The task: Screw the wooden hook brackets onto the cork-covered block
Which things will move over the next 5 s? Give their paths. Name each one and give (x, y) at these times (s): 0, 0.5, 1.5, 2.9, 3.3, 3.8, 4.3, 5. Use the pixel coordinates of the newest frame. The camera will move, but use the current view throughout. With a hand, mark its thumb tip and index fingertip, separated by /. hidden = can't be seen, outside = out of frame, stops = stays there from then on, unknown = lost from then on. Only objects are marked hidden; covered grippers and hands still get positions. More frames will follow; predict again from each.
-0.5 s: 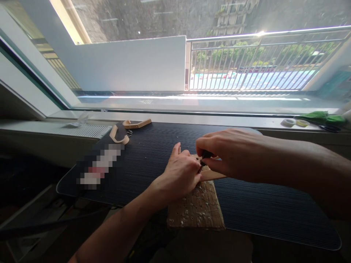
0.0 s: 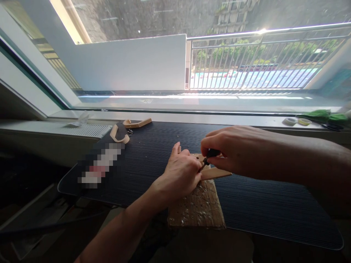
black-handled screwdriver: (210, 154) (211, 152) (205, 162) (202, 156) (202, 152) (208, 151) (199, 155) (202, 158)
cork-covered block: (196, 200) (197, 201) (196, 201) (196, 188) stops
wooden hook bracket: (206, 175) (206, 174) (206, 174) (203, 167) stops
left hand: (202, 173)/(198, 178) (202, 174)/(198, 177) (200, 172)/(198, 176) (200, 164)/(200, 169) (199, 164)/(201, 167) (202, 165)/(203, 166) (198, 166)/(201, 168) (199, 166)/(199, 170)
right hand: (211, 159)/(216, 163) (213, 157)/(216, 158) (206, 155)/(217, 161) (214, 151)/(216, 160) (211, 148)/(208, 155) (219, 152)/(213, 155) (207, 151)/(210, 157) (209, 150)/(215, 154)

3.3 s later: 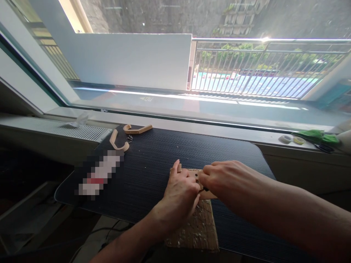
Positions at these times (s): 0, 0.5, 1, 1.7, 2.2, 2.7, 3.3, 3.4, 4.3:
right hand: (214, 186)/(211, 193) (222, 191)/(216, 193) (209, 186)/(212, 191) (211, 184)/(217, 189) (216, 187)/(214, 194) (213, 191)/(212, 197) (207, 191)/(211, 196) (207, 191)/(212, 194) (216, 190)/(214, 194)

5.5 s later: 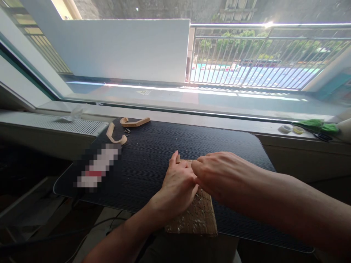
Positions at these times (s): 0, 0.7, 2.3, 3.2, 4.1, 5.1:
left hand: (199, 180)/(202, 179) (200, 183)/(202, 182) (199, 183)/(201, 184) (200, 183)/(202, 181) (201, 181)/(201, 179) (201, 183)/(200, 186)
right hand: (207, 177)/(203, 182) (204, 178)/(206, 182) (208, 178)/(214, 184) (208, 177)/(209, 180) (211, 184)/(206, 188) unknown

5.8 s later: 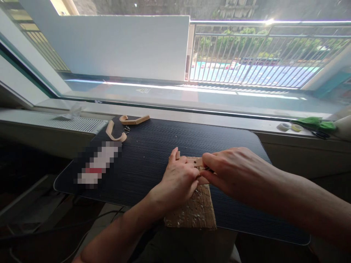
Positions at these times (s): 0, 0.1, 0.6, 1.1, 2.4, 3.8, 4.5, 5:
black-handled screwdriver: (207, 169) (209, 169) (207, 172) (203, 172) (201, 176) (201, 170) (203, 167) (201, 171)
right hand: (205, 172)/(214, 175) (206, 174)/(216, 176) (207, 175)/(214, 178) (204, 175)/(210, 179) (210, 177)/(207, 181) (211, 173)/(210, 181) (202, 169)/(207, 172) (207, 173)/(210, 178)

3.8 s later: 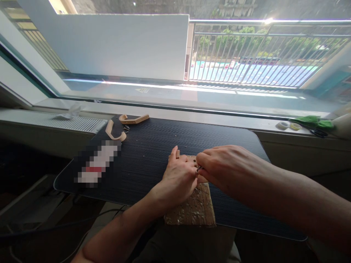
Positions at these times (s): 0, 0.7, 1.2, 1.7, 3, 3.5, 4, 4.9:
black-handled screwdriver: (200, 168) (201, 165) (200, 169) (203, 169) (244, 169) (215, 200) outside outside
cork-covered block: (192, 198) (192, 199) (192, 198) (193, 199) (192, 207) (192, 203) outside outside
wooden hook bracket: (200, 179) (200, 179) (200, 179) (202, 178) (201, 183) (192, 184) (202, 242) outside
left hand: (198, 175)/(200, 172) (197, 176)/(201, 174) (197, 176)/(200, 174) (197, 177)/(198, 176) (194, 178)/(198, 171) (174, 197)/(170, 181) outside/(165, 223) outside/(172, 248)
right hand: (210, 171)/(208, 178) (200, 166)/(206, 170) (206, 170)/(209, 176) (209, 169)/(208, 172) (250, 170)/(245, 164) (231, 210)/(223, 198) outside outside

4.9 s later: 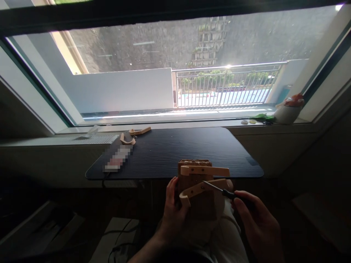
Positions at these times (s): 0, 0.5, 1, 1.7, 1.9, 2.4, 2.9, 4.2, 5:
black-handled screwdriver: (226, 193) (224, 193) (224, 193) (224, 197) (222, 196) (213, 193) (219, 205) (222, 216) (209, 208)
cork-covered block: (196, 191) (196, 200) (200, 204) (202, 202) (202, 201) (197, 200) (198, 202) (201, 205) (200, 204)
wooden hook bracket: (200, 188) (198, 197) (204, 199) (206, 197) (205, 197) (200, 195) (202, 195) (207, 198) (206, 198)
left hand: (187, 198)/(177, 179) (186, 208)/(176, 187) (188, 221)/(198, 217) (197, 210)/(201, 207) (191, 205)/(197, 203) (190, 196)/(194, 196) (192, 196)/(196, 194) (201, 198)/(201, 201) (201, 199)/(202, 201)
right hand: (235, 202)/(236, 193) (233, 201)/(233, 193) (228, 200)/(228, 192) (223, 202)/(222, 195) (221, 202)/(219, 194) (214, 199)/(213, 191) (219, 208)/(217, 203) (223, 218)/(219, 213) (213, 216)/(212, 223)

